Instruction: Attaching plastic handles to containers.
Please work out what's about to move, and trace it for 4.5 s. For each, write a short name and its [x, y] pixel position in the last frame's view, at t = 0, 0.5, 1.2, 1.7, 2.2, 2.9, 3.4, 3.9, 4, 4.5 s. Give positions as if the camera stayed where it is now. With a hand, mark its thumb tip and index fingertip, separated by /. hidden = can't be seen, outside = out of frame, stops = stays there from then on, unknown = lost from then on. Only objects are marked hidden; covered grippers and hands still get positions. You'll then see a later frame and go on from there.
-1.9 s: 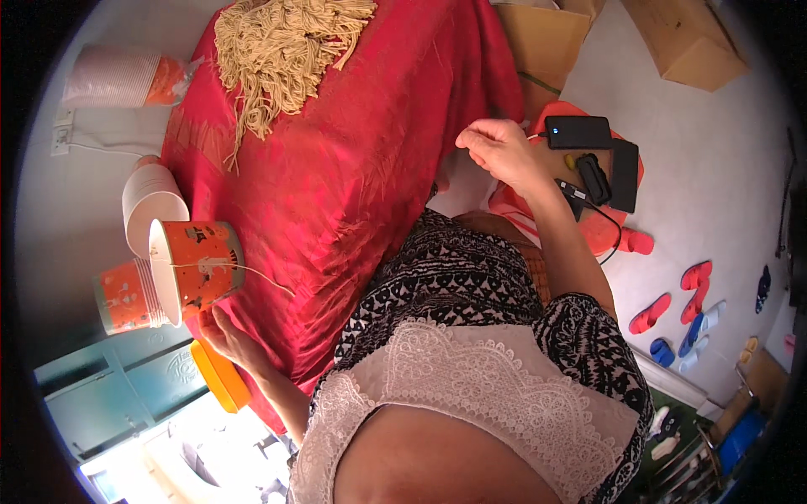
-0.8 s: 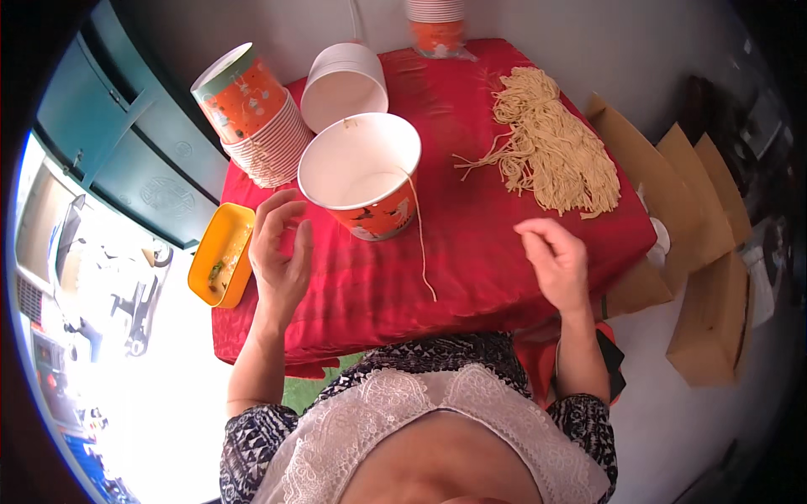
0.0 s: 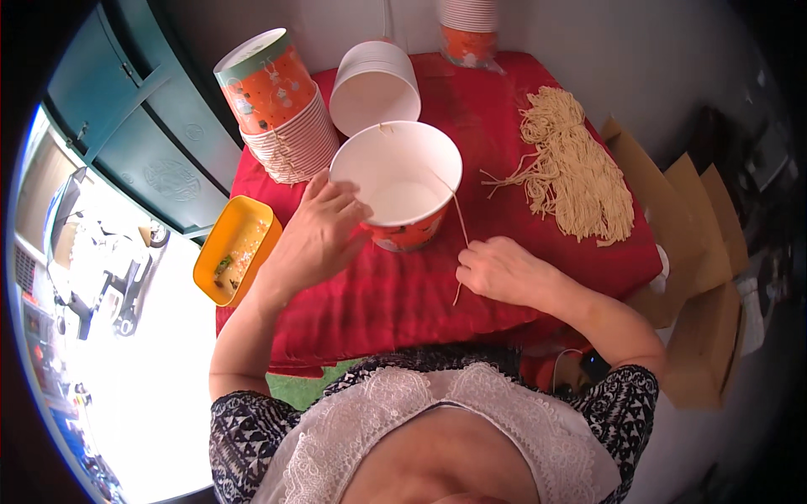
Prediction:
orange patterned paper bucket: [398, 185] [371, 164] [359, 148] [359, 148] [359, 148] [370, 141] [364, 130] [361, 126] [361, 128] [343, 115]
tan string handle: [459, 212] [401, 212] [398, 138] [394, 159] [412, 158] [404, 87] [401, 89] [400, 92] [400, 94] [385, 96]
left hand: [359, 238]/[368, 215] [351, 206]/[351, 198] [378, 148]/[382, 123] [379, 152]/[379, 146] [372, 165]/[370, 152] [358, 147]/[353, 146] [363, 158]/[358, 154] [365, 162]/[359, 157] [366, 163]/[359, 158] [378, 163]/[368, 159]
right hand: [472, 277]/[473, 273] [414, 291]/[411, 278] [419, 134]/[419, 137] [412, 142]/[405, 118] [429, 129]/[430, 135] [425, 131]/[434, 138] [424, 141]/[436, 147] [421, 141]/[434, 146] [420, 143]/[433, 148] [411, 140]/[417, 144]

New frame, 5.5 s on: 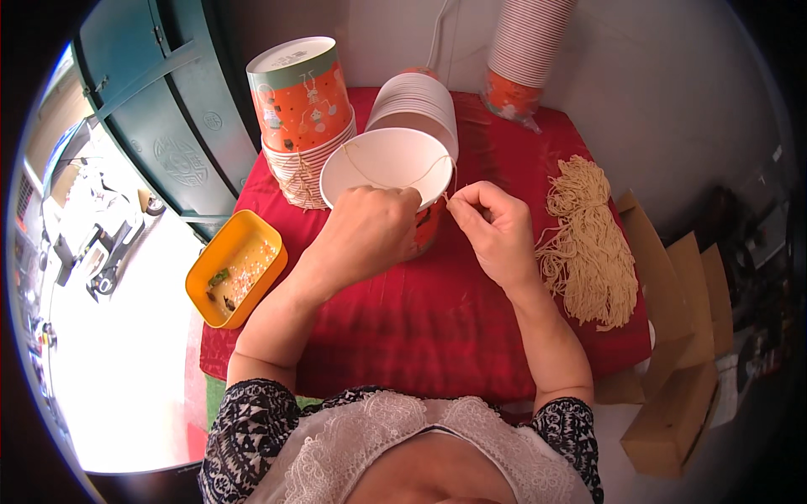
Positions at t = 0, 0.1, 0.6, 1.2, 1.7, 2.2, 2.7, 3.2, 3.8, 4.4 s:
orange patterned paper bucket: [393, 184] [390, 193] [389, 209] [389, 209] [404, 205] [406, 196] [408, 195] [408, 194] [381, 180] [377, 197]
tan string handle: [435, 163] [429, 184] [427, 216] [437, 223] [447, 179] [446, 173] [448, 175] [448, 184] [425, 199] [425, 204]
left hand: [412, 217]/[400, 216] [406, 225]/[394, 224] [416, 232]/[427, 202] [407, 208]/[405, 201] [405, 222]/[391, 219] [408, 224]/[400, 218] [411, 225]/[402, 220] [414, 229]/[407, 222] [415, 234]/[417, 232] [417, 229]/[429, 218]
right hand: [454, 203]/[455, 210] [449, 202]/[448, 208] [438, 220]/[437, 229] [459, 208]/[461, 212] [470, 200]/[473, 201] [459, 213]/[464, 217] [459, 213]/[466, 218] [456, 210]/[463, 215] [446, 199]/[447, 214] [440, 211]/[445, 230]

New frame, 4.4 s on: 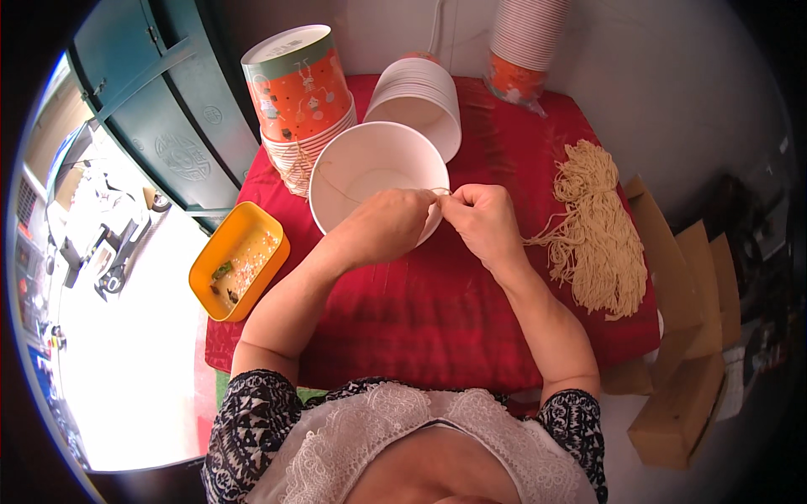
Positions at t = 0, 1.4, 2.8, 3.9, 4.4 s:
orange patterned paper bucket: [380, 184] [376, 182] [394, 203] [410, 204] [410, 204]
tan string handle: [429, 190] [434, 203] [441, 211] [449, 223] [455, 210]
left hand: [421, 217]/[434, 205] [433, 220]/[418, 222] [425, 214]/[428, 220] [452, 241]/[452, 242] [450, 223]/[443, 227]
right hand: [444, 198]/[450, 217] [437, 208]/[453, 231] [464, 233]/[467, 229] [461, 206]/[450, 200] [470, 226]/[460, 211]

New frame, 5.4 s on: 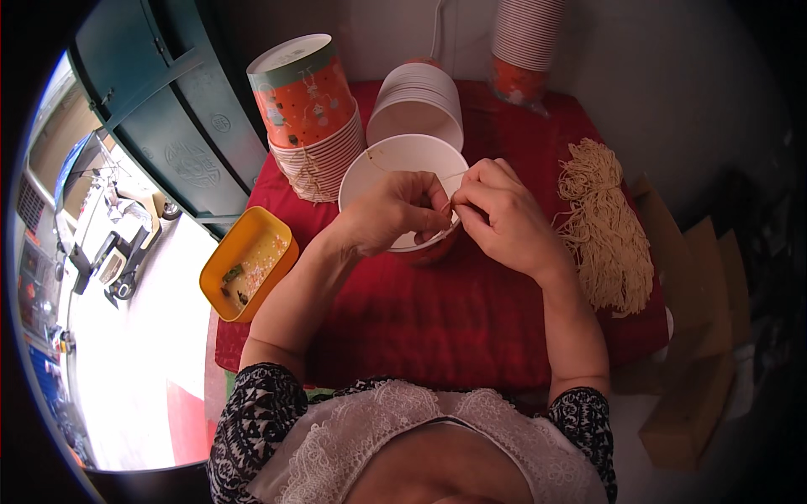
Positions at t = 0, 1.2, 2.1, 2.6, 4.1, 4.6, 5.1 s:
orange patterned paper bucket: [407, 198] [409, 195] [409, 196] [410, 198] [373, 220] [375, 215] [376, 213]
tan string handle: [449, 180] [448, 182] [444, 188] [441, 202] [402, 232] [397, 239] [391, 247]
left hand: [446, 224]/[442, 215] [436, 205]/[432, 198] [432, 198]/[428, 199] [430, 209]/[425, 212] [403, 246]/[398, 244] [404, 240]/[410, 241] [412, 243]/[414, 250]
right hand: [463, 208]/[461, 204] [459, 205]/[450, 196] [456, 208]/[458, 204] [452, 220]/[455, 216] [431, 271]/[433, 268] stops

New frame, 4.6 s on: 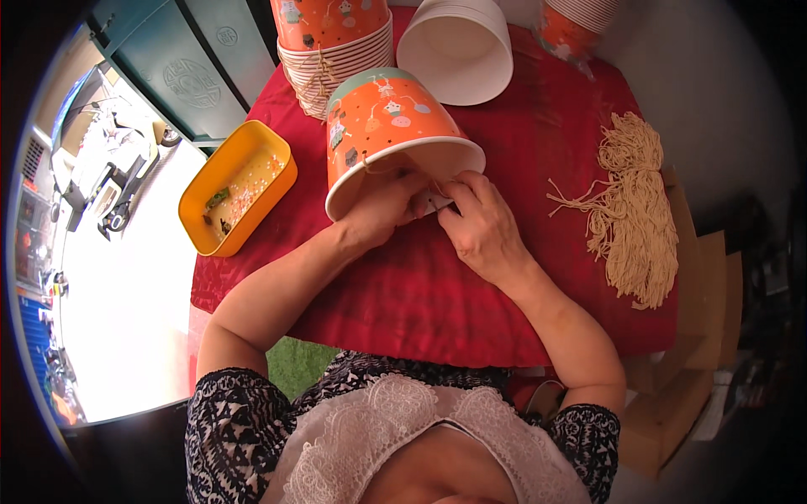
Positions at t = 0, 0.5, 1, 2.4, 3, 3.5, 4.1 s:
tan string handle: [419, 173] [410, 181] [421, 173] [433, 196] [434, 220] [440, 215] [438, 213]
left hand: [427, 175]/[432, 178] [435, 180]/[435, 189] [436, 180]/[429, 182] [432, 196]/[431, 197] [449, 192]/[446, 198] [457, 195]/[455, 203] [455, 193]/[449, 206]
right hand: [454, 220]/[456, 214] [453, 219]/[455, 213] [458, 211]/[459, 209] [464, 231]/[464, 230] [472, 209]/[476, 198] [461, 209]/[472, 195] [465, 208]/[467, 201]

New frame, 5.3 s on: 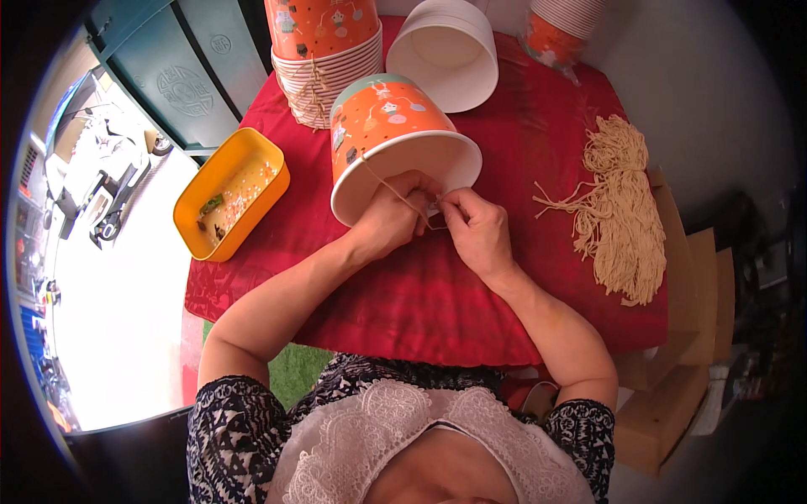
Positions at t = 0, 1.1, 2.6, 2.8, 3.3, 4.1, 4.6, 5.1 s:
left hand: [429, 193]/[436, 199] [430, 215]/[431, 213] [429, 209]/[428, 205] [430, 213]/[431, 207] [435, 213]/[431, 209] [420, 198]/[416, 204] [425, 196]/[414, 201] [426, 224]/[429, 206]
right hand: [444, 204]/[447, 203] [446, 204]/[449, 200] [447, 204]/[442, 205] [447, 203]/[441, 205] [448, 206]/[443, 208] [456, 216]/[452, 211] [452, 215]/[452, 212] [469, 170]/[470, 194]

